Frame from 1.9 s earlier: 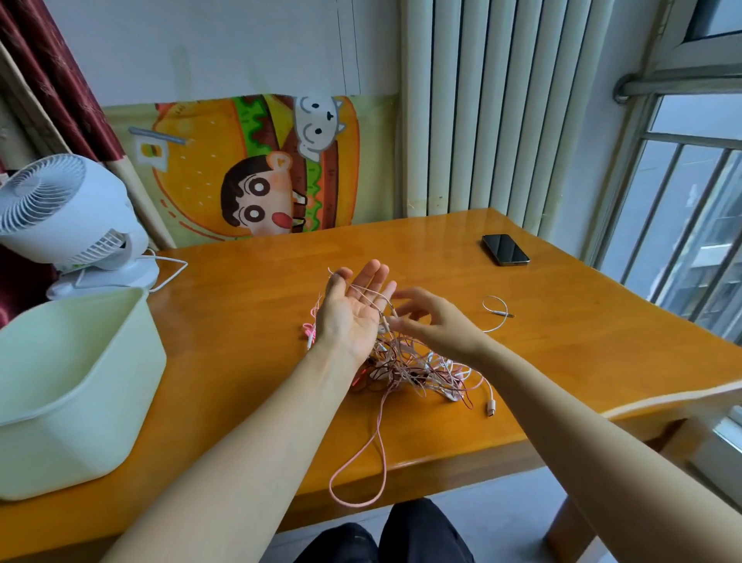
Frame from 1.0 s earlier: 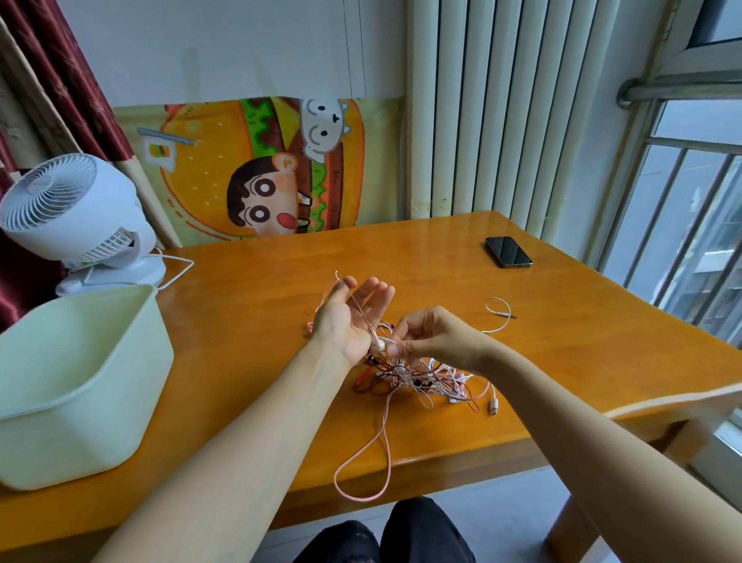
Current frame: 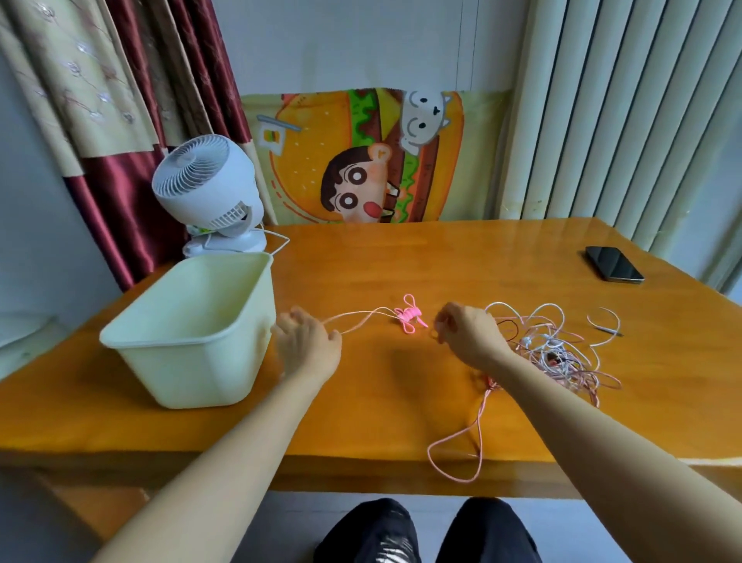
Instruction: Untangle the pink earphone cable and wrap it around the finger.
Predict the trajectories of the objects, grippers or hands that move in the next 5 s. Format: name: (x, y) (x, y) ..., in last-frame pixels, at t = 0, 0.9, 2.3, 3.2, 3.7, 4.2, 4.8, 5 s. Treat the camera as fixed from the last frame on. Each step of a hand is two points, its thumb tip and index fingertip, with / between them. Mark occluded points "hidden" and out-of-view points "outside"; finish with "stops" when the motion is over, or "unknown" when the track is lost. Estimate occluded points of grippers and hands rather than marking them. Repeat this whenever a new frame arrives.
pale pink earphones: (348, 318) (338, 331) (347, 327) (363, 344) (363, 345) (364, 339) (358, 334) (366, 335)
tangled bunch of earphones: (552, 358) (516, 364) (497, 330) (505, 342) (509, 345) (539, 331) (525, 354) (522, 349)
left hand: (327, 326)/(299, 313) (382, 318)/(371, 295) (383, 289)/(397, 303) (465, 302)/(469, 335) (463, 310)/(480, 311) (405, 286)/(422, 284) (391, 280)/(405, 277) (456, 284)/(466, 307)
right hand: (436, 321)/(437, 326) (471, 318)/(469, 324) (467, 322)/(453, 311) (491, 309)/(492, 310) (497, 339)/(489, 303) (607, 284)/(593, 270) (491, 321)/(489, 333) (481, 294)/(475, 309)

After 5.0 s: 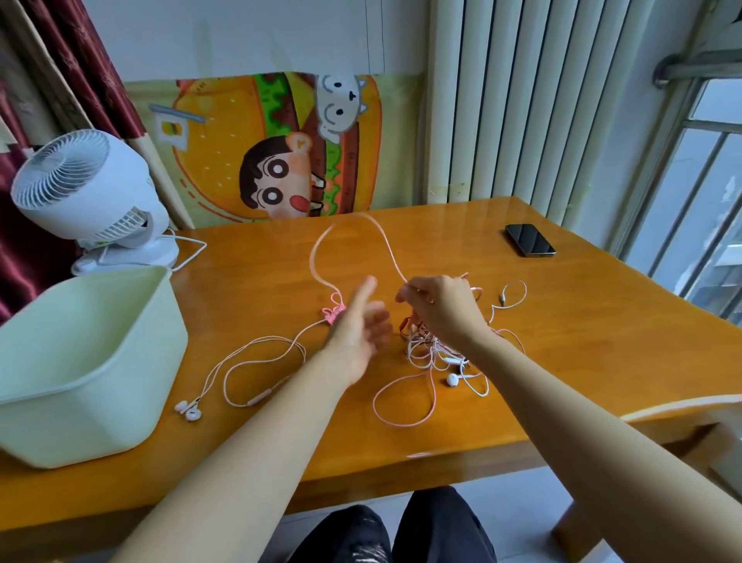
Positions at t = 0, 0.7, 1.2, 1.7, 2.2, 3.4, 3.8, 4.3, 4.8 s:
pale pink earphones: (284, 346) (286, 338) (287, 346) (290, 345) (294, 348) (264, 356) (278, 338) (272, 346) (281, 318)
tangled bunch of earphones: (443, 340) (451, 346) (455, 339) (483, 306) (505, 309) stops
bunch of pink magnetic straps: (334, 311) (334, 311) (334, 311) (334, 311) (334, 311) (334, 311) (334, 311) (334, 311) (342, 324)
left hand: (374, 280)/(389, 302) (327, 277)/(348, 278) (345, 298)/(363, 304) (368, 304)/(388, 315) (389, 306)/(400, 328) (349, 329)/(354, 360) (306, 288)/(328, 295) (341, 328)/(337, 364) (275, 285)/(293, 298)
right hand: (401, 288)/(398, 303) (411, 312)/(403, 305) (431, 295)/(443, 257) (487, 290)/(493, 278) (429, 291)/(406, 265) (367, 330)/(369, 346) (343, 344)/(334, 361) (358, 331)/(357, 345) (336, 337)/(343, 313)

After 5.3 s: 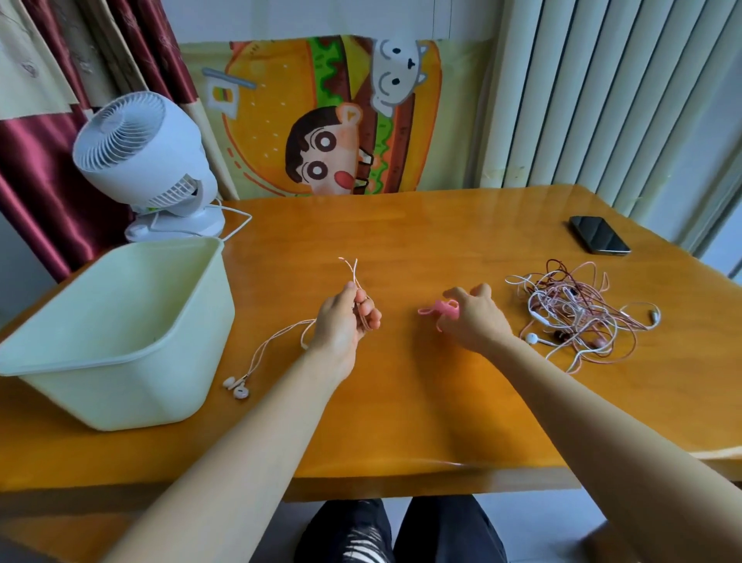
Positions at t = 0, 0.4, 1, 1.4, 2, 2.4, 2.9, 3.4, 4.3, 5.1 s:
pale pink earphones: (336, 313) (368, 310) (386, 347) (369, 347) (444, 345) (419, 362) (337, 263) (386, 286) (398, 308) (406, 298)
bunch of pink magnetic straps: (444, 310) (459, 312) stops
left hand: (350, 284)/(364, 300) (362, 282)/(373, 302) (403, 318)/(412, 355) (364, 290)/(393, 316) (422, 292)/(461, 309) (414, 306)/(415, 350) (297, 219)/(325, 228) (366, 260)/(378, 290) (386, 271)/(396, 296) (388, 265)/(399, 292)
right hand: (441, 313)/(451, 297) (389, 306)/(375, 311) (448, 288)/(438, 308) (389, 364)/(383, 390) (449, 319)/(451, 357) (428, 332)/(432, 359) (366, 300)/(372, 333) (392, 257)/(395, 279) (409, 291)/(389, 310) (411, 284)/(395, 307)

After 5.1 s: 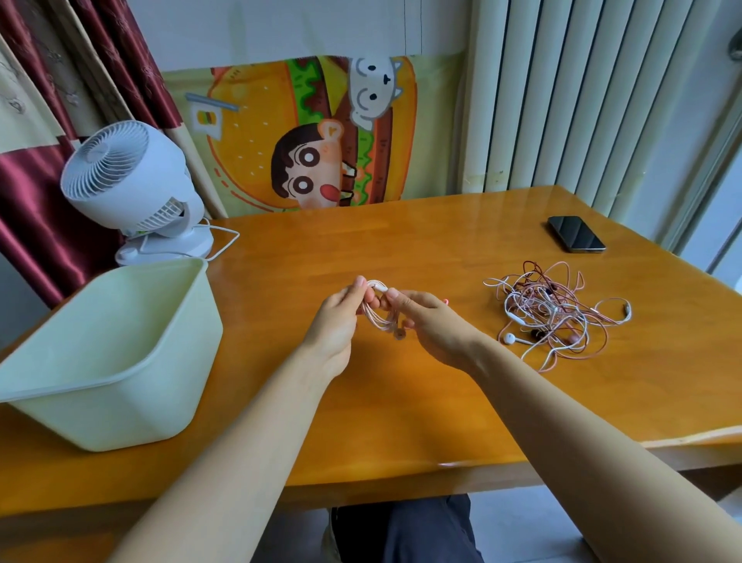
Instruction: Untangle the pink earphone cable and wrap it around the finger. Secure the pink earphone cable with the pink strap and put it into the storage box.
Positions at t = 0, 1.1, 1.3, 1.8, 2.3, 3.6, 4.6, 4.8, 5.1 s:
pale pink earphones: (381, 306) (397, 338) (397, 326) (361, 301) (367, 312) (359, 316) (375, 325) (379, 329) (376, 346)
bunch of pink magnetic straps: (444, 303) (444, 303) (444, 303) (427, 315) (420, 312) (461, 298) (438, 324) (420, 318) (392, 343)
single pink magnetic strap: hidden hidden hidden hidden hidden (364, 313) (380, 324) (385, 330) (388, 357)
left hand: (363, 276)/(373, 302) (402, 305)/(399, 333) (403, 296)/(395, 321) (352, 280)/(364, 302) (362, 294)/(364, 309) (365, 297)/(363, 311) (384, 304)/(379, 321) (390, 310)/(382, 325) (393, 329)/(384, 344)
right hand: (386, 293)/(373, 316) (397, 315)/(396, 319) (402, 309)/(401, 310) (438, 303)/(427, 281) (419, 319)/(410, 305) (470, 280)/(456, 299) (443, 309)/(425, 301) (424, 308)/(411, 293) (388, 346)/(386, 325)

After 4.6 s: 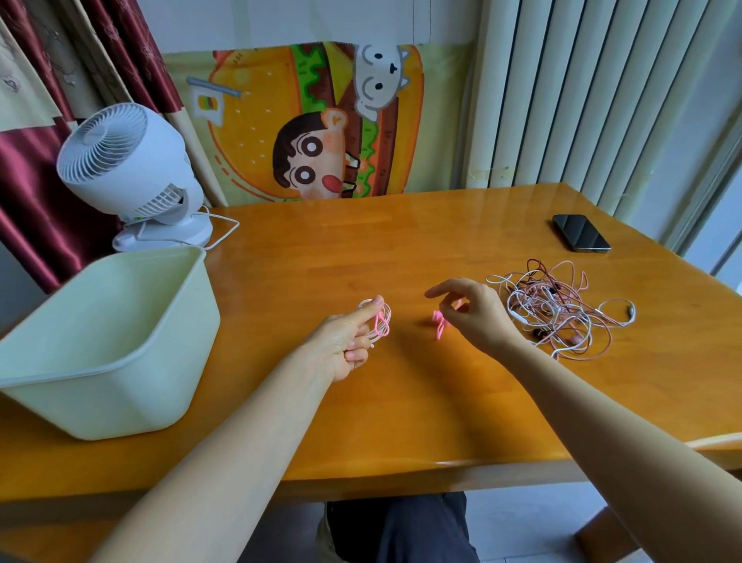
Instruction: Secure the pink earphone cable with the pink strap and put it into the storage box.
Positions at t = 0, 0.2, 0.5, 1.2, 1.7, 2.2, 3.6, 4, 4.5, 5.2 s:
pale pink earphones: (376, 320) (379, 325) (376, 342) (375, 356) (372, 357) (410, 386) (411, 395) (409, 397) (427, 453) (395, 418)
bunch of pink magnetic straps: (439, 320) (421, 314) (391, 337) (417, 310) stops
single pink magnetic strap: (380, 319) (385, 326) (388, 353) (398, 355) (397, 360) (404, 350) (395, 372) (402, 387) (419, 411) (400, 399)
left hand: (385, 299)/(379, 316) (391, 305)/(382, 321) (393, 324)/(384, 339) (384, 334)/(373, 346) (392, 345)/(386, 355) (409, 357)/(402, 389) (395, 367)/(388, 379) (392, 362)/(391, 390) (434, 412)/(422, 434) (381, 374)/(386, 413)
right hand: (445, 306)/(427, 297) (426, 304)/(413, 288) (389, 342)/(387, 321) (418, 335)/(418, 340) (392, 366)/(393, 372) (408, 325)/(413, 333) (395, 370)/(385, 383) (431, 400)/(403, 408) (420, 438)/(406, 415) (439, 403)/(408, 400)

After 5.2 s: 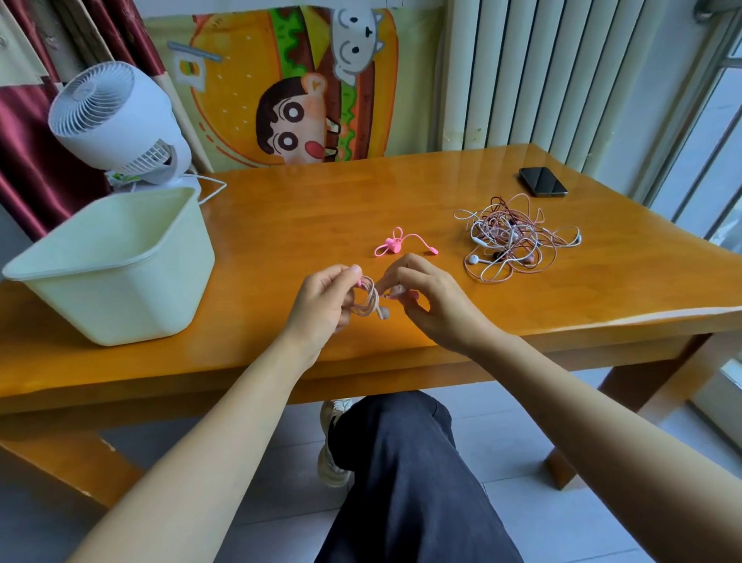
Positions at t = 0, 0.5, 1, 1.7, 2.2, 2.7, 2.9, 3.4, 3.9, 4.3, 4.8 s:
pale pink earphones: (369, 298) (371, 321) (364, 304) (370, 305) (382, 310) (380, 310) (377, 304) (373, 305) (375, 315) stops
left hand: (357, 266)/(361, 292) (367, 292)/(358, 308) (354, 266)/(365, 284) (368, 270)/(373, 283) (377, 281)/(381, 299) (377, 287)/(379, 295) (376, 281)/(369, 286) (363, 278)/(361, 296) (356, 288)/(363, 297) (357, 284)/(366, 290) (355, 286)/(365, 290)
right hand: (407, 294)/(380, 289) (399, 284)/(401, 265) (369, 295)/(367, 287) (371, 294)/(383, 296) (375, 291)/(389, 283) (376, 284)/(370, 303) (372, 285)/(367, 291) (380, 273)/(380, 274) (369, 288)/(365, 283) (370, 291)/(368, 281) (366, 289)/(362, 276)

